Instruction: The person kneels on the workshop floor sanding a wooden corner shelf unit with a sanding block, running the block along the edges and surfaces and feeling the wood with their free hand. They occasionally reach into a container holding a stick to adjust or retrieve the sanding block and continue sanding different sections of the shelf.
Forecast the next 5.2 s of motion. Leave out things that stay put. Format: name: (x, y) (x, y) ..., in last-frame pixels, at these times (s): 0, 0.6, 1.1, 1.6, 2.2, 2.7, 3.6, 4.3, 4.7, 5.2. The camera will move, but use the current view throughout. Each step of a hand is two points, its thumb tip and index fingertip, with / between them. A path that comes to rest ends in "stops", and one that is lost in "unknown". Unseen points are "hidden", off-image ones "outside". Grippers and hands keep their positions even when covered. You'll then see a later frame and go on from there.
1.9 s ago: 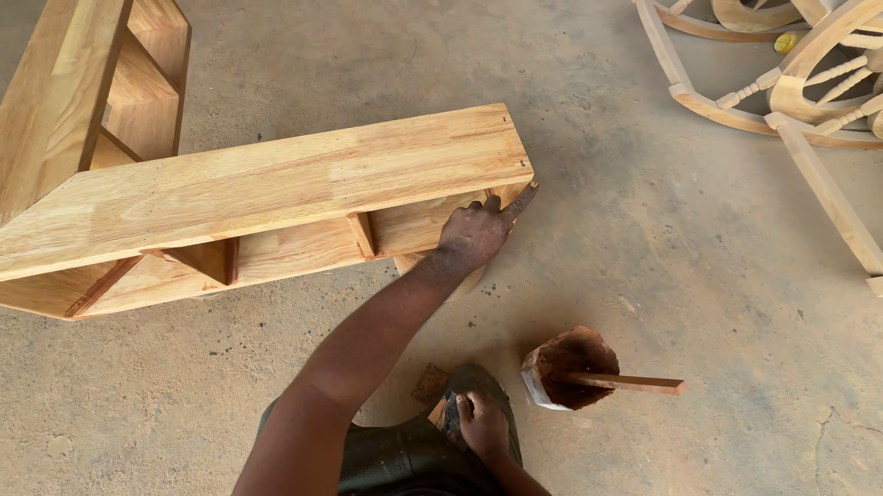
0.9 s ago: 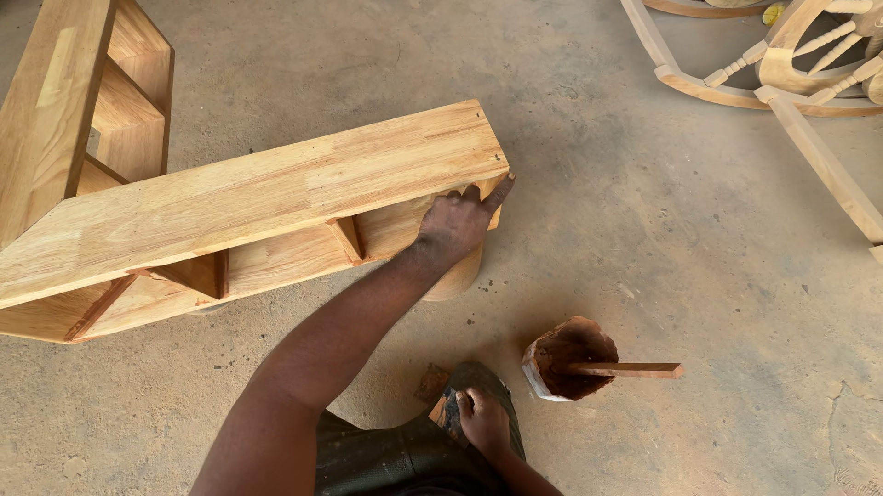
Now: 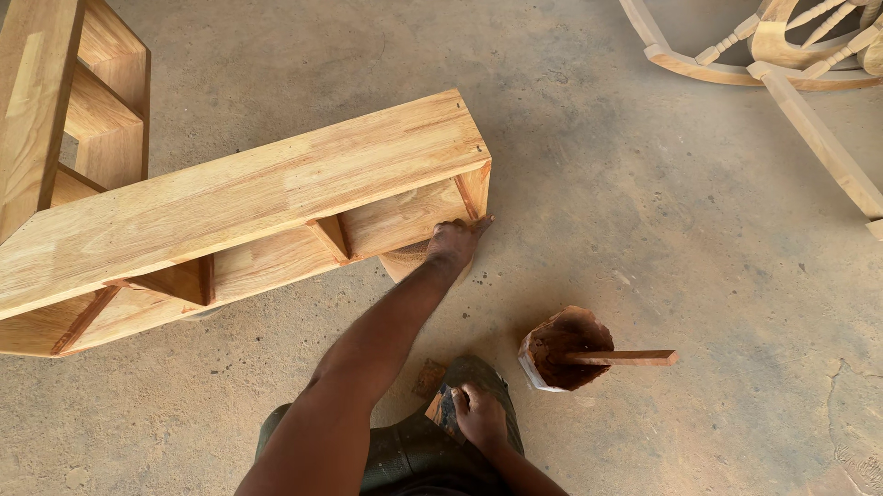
black putty scraper card: (443, 409) (443, 409) (446, 411) (456, 399) (442, 382) (478, 360) (462, 400) stops
left hand: (456, 248)/(489, 217) (451, 253)/(485, 214) (450, 255)/(479, 218) (466, 306)/(461, 281) (402, 382)/(422, 363) (413, 373)/(419, 358) (430, 265)/(386, 248) (417, 276)/(383, 242) (422, 278)/(388, 243) (399, 277)/(363, 247)
right hand: (455, 390)/(460, 392) (455, 391)/(461, 391) (457, 391)/(465, 388) (467, 374)/(470, 391) (448, 361)/(442, 370) (487, 346)/(479, 352) (470, 380)/(474, 380) (470, 379)/(474, 380) (469, 378)/(473, 379) (469, 373)/(473, 372)

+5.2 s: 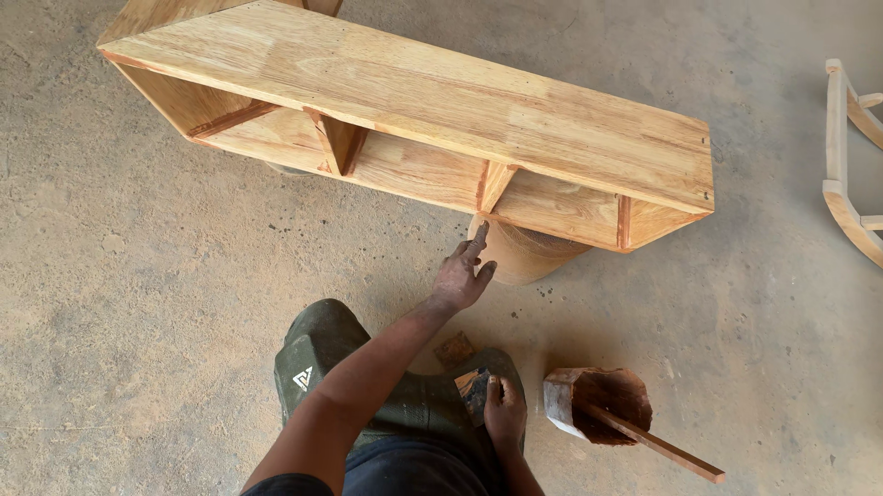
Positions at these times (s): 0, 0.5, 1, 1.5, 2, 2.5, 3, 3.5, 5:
black putty scraper card: (473, 393) (474, 391) (480, 383) stops
left hand: (495, 264)/(482, 218) (496, 259)/(477, 214) (400, 211)/(367, 186) (389, 185)/(339, 166) (382, 192)/(348, 165) (375, 186)/(355, 160) (379, 143)/(340, 101) (389, 130)/(322, 90) (458, 331)/(466, 308)
right hand: (493, 379)/(493, 378) (493, 377)/(493, 376) (497, 366)/(499, 370) (498, 362)/(499, 367) (497, 360)/(496, 367) (497, 354)/(498, 359) (497, 352)/(497, 358) (495, 350)/(495, 355) (497, 363)/(484, 362)

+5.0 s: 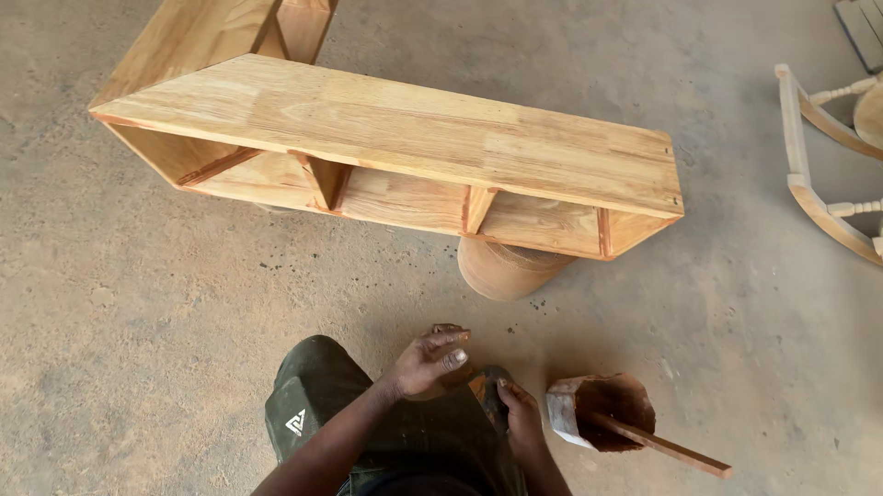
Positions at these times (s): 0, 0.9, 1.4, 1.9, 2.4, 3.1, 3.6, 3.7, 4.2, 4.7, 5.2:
black putty scraper card: (487, 395) (491, 399) (591, 445) (629, 464) outside outside outside outside (529, 417) (391, 355) (347, 332)
wooden stirring stick: (660, 444) (660, 444) (660, 444) (657, 441) (690, 481) outside outside (679, 493) (625, 437) hidden hidden
left hand: (463, 352)/(467, 328) (471, 412)/(476, 401) (457, 395)/(458, 385) (478, 405)/(479, 392) (502, 431)/(499, 411) (599, 465)/(588, 401) (596, 444)/(603, 437) (581, 424)/(591, 421) (479, 374)/(501, 358) (333, 346)/(366, 314) (260, 335)/(277, 292)
right hand: (503, 380)/(490, 381) (508, 382)/(499, 383) (613, 434)/(609, 425) (649, 431)/(647, 447) (685, 494)/outside outside outside outside (538, 408)/(520, 406) (400, 330)/(390, 326) (353, 307)/(350, 304)

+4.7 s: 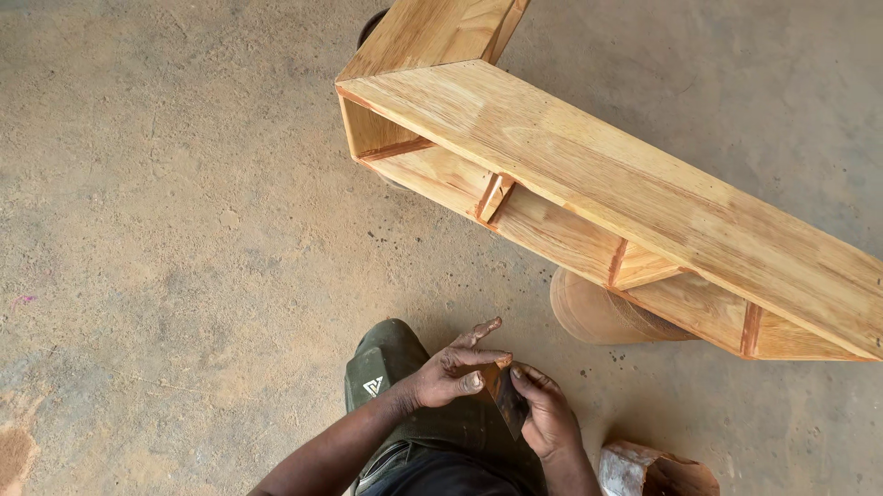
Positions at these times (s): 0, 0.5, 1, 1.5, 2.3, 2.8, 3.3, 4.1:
black putty scraper card: (505, 394) (477, 363) (480, 316) (616, 113) (610, 120) (492, 6) outside (430, 0)
left hand: (483, 386)/(508, 357) (433, 361)/(447, 320) (406, 323)/(411, 315) (363, 290)/(367, 294) (385, 240)/(397, 235) (369, 126)/(365, 109) (358, 48)/(361, 36) (318, 92)/(322, 57)
right hand: (520, 373)/(509, 365) (490, 341)/(483, 335) (494, 295)/(490, 288) (636, 94)/(632, 106) (628, 96)/(626, 111) outside outside outside

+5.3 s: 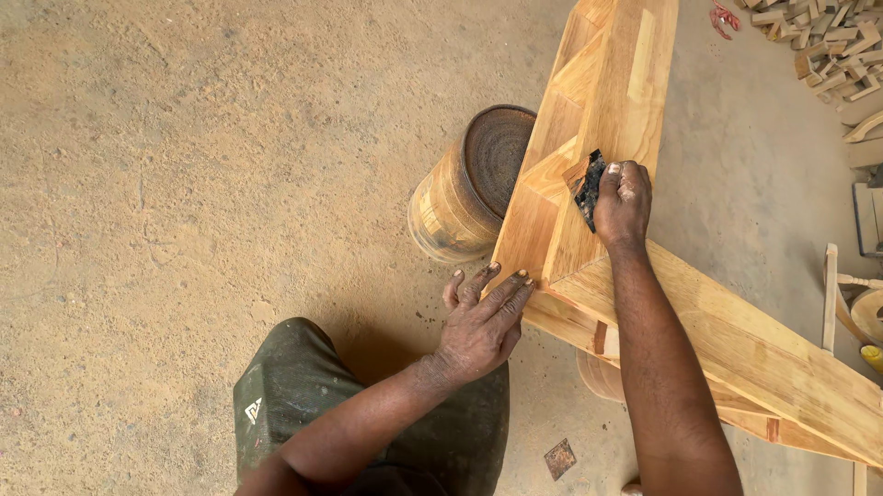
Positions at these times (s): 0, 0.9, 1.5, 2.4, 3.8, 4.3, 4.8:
left hand: (513, 323)/(533, 283) (546, 316)/(535, 272) (558, 334)/(547, 290) (558, 332)/(517, 278) (568, 334)/(528, 280) (560, 337)/(538, 291) (482, 319)/(480, 286)

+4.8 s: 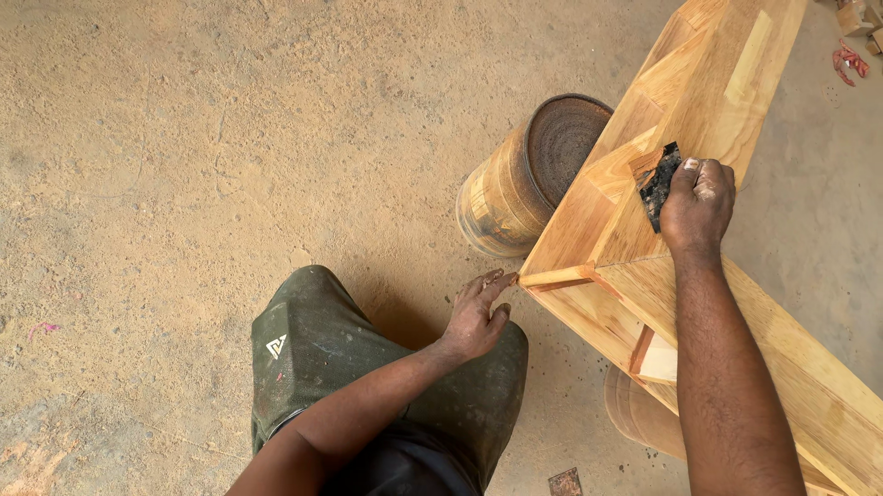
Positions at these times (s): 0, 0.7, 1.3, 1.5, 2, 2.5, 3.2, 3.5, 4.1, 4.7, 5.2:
black putty scraper card: (657, 185) (658, 184) (658, 185) (657, 185) (656, 186) (647, 189) (637, 197) (637, 201) (627, 192) (644, 211) (658, 226)
left hand: (505, 308)/(509, 273) (496, 317)/(514, 279) (497, 299)/(514, 270) (492, 315)/(515, 286) (524, 350)/(527, 297) (498, 315)/(509, 279) (497, 282)/(514, 263) (478, 292)/(501, 288) (437, 261)/(471, 257) (530, 229)/(527, 237) (469, 168)/(476, 166)
right hand: (693, 164)/(683, 179) (696, 161)/(682, 177) (695, 163)/(682, 178) (694, 163)/(680, 178) (693, 163)/(681, 178) (684, 167)/(676, 180) (671, 173)/(666, 180) (675, 178)/(672, 185) (667, 185)/(663, 194) (686, 205)/(677, 220) (704, 217)/(690, 230)

